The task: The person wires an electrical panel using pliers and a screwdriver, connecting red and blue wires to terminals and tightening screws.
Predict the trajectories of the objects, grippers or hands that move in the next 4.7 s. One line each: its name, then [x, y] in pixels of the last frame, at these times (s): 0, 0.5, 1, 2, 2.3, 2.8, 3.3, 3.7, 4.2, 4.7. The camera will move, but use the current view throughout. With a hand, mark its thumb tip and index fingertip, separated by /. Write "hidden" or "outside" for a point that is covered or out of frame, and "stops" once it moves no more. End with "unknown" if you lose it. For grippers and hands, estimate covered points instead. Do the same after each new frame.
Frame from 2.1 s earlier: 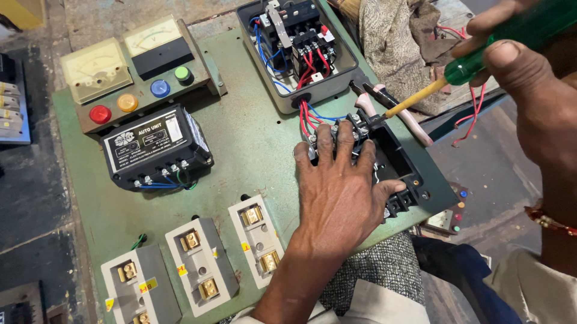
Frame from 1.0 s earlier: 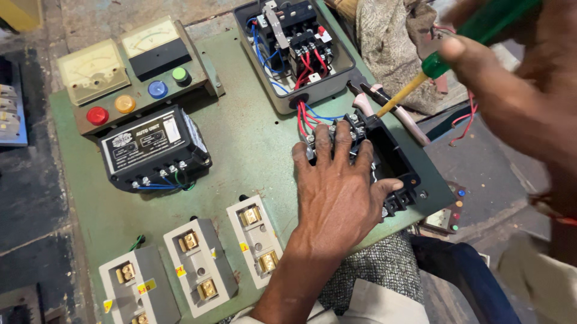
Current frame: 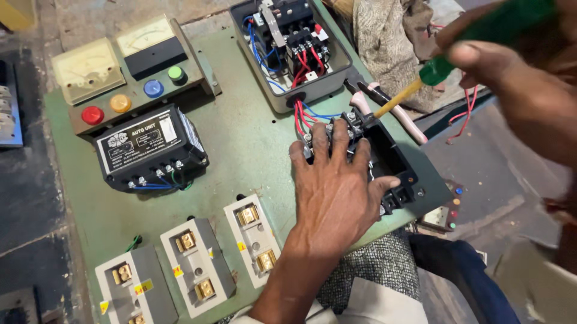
green-handled screwdriver with yellow shaft: [438, 69] [423, 69] [423, 58] [396, 72] [385, 69] [410, 55] [392, 72] [379, 86] [464, 180] [462, 174]
left hand: [394, 179]/[361, 139] [383, 175]/[358, 138] [387, 101]/[390, 91] [381, 108]/[384, 105] [376, 114]/[391, 106] [340, 115]/[343, 100] [330, 163]/[324, 136] [337, 165]/[347, 128] [349, 141]/[360, 130] [347, 144]/[361, 132]
right hand: [455, 44]/[466, 21] [437, 33]/[451, 5] outside/[439, 57] outside/[436, 35] outside/[467, 4] outside/[441, 22] outside/[477, 12] outside/[423, 20] [372, 148]/[379, 135] [374, 146]/[379, 140]

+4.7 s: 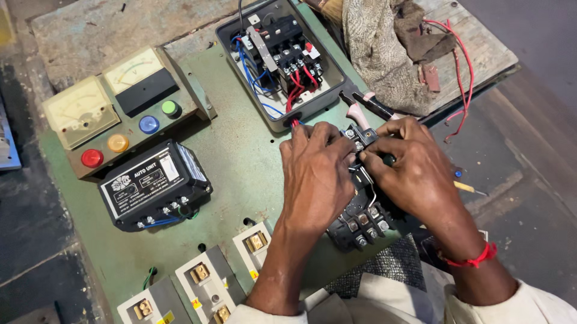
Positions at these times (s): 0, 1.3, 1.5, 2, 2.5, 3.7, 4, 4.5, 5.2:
green-handled screwdriver with yellow shaft: [455, 184] [450, 184] [455, 184] [458, 182] [460, 179] [451, 182] [448, 181] [445, 181] [411, 157]
left hand: [340, 163]/[353, 150] [336, 167]/[340, 135] [338, 172]/[338, 138] [334, 173]/[336, 137] [335, 172]/[336, 134] [336, 170]/[335, 134] [338, 170]/[336, 135] [338, 170]/[335, 135] [341, 175]/[335, 136]
right hand: [367, 158]/[372, 151] [360, 168]/[363, 156] [361, 170]/[365, 158] [355, 171]/[359, 155] [358, 169]/[361, 158] [357, 168]/[359, 156] [356, 167]/[362, 155] [350, 172]/[357, 156] [372, 153]/[381, 150]

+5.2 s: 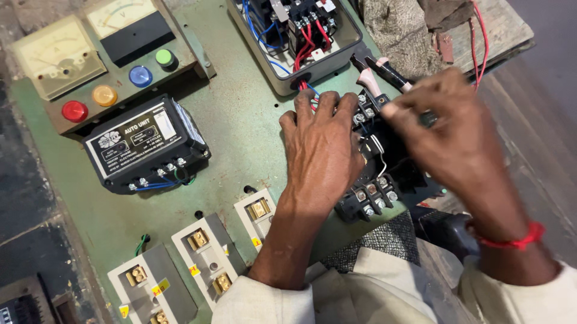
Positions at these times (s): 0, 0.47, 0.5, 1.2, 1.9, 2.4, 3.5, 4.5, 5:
green-handled screwdriver with yellow shaft: [431, 120] [505, 59] [496, 59] [459, 62] [448, 67] [441, 68] [427, 71] [435, 61] [433, 78]
right hand: [390, 116]/[399, 113] [562, 5]/[536, 27] [563, 5]/[537, 27] outside/[542, 43] outside/[547, 37] outside/[529, 28] [432, 62]/outside [438, 43]/outside [434, 60]/outside

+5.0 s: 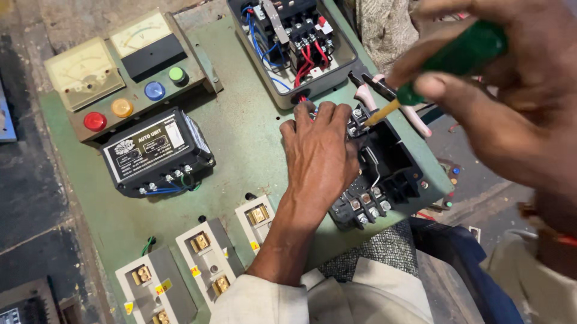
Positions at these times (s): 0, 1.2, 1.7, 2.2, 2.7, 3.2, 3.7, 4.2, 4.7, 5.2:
green-handled screwdriver with yellow shaft: [418, 89] [424, 70] [396, 89] [410, 62] [418, 69] [412, 72] [406, 66] [407, 71] [399, 64] [507, 1]
left hand: [351, 144]/[349, 112] [357, 142]/[349, 107] [353, 140]/[342, 97] [351, 141]/[341, 100] [353, 142]/[344, 102] [357, 142]/[336, 105] [355, 139]/[335, 106] [353, 138]/[336, 104] [353, 138]/[335, 107] [353, 142]/[341, 102]
right hand: [418, 73]/[439, 11] [439, 44]/[453, 1] outside/[485, 41] outside/[456, 24] outside/[480, 29] outside/[491, 23] outside/[473, 24] outside/[475, 29] outside/[472, 16] outside

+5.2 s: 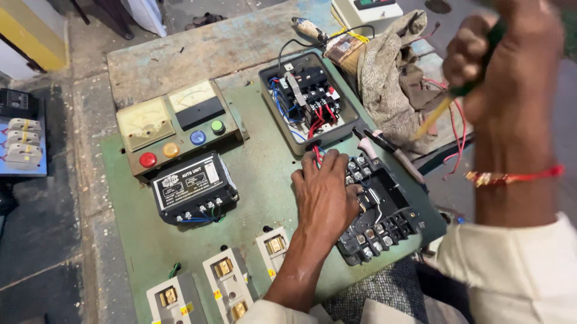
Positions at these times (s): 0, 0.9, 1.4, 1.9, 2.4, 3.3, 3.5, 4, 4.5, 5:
green-handled screwdriver with yellow shaft: [456, 92] [399, 169] [408, 177] [396, 166] [420, 149] [414, 147] stops
left hand: [355, 189]/[344, 155] [366, 184]/[345, 155] [355, 189]/[342, 158] [338, 223]/[320, 179] [330, 204]/[317, 165] [306, 163]/[296, 150] [311, 159]/[298, 154] [310, 158]/[297, 143] [293, 133]/[291, 127] [279, 98]/[272, 76]
right hand: outside/[494, 22] [371, 178]/[393, 161] [381, 179]/[385, 158] [366, 180]/[371, 152] [350, 174]/[341, 154] [344, 170]/[335, 151] [343, 170]/[333, 152] [344, 168]/[337, 151] [342, 164]/[338, 150] [341, 158]/[344, 150]

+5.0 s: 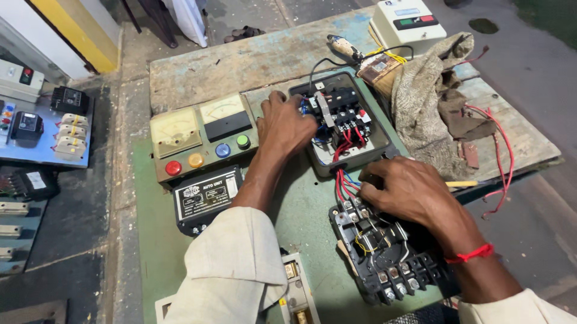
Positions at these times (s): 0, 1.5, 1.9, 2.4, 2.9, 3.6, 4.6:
green-handled screwdriver with yellow shaft: [447, 184] [445, 181] [440, 181] [432, 163] [456, 181] [475, 243] [467, 249]
left hand: [305, 120]/[300, 97] [347, 54]/[355, 15] [392, 111]/[397, 65] [385, 166]/[382, 135] [383, 194]/[391, 176] [386, 272]/[409, 252] [378, 302]/[410, 277]
right hand: [366, 188]/[369, 179] [371, 180]/[368, 170] [370, 180]/[371, 173] [419, 141]/[417, 125] [410, 174]/[416, 164] [429, 248]/[420, 235] [426, 247]/[440, 259]

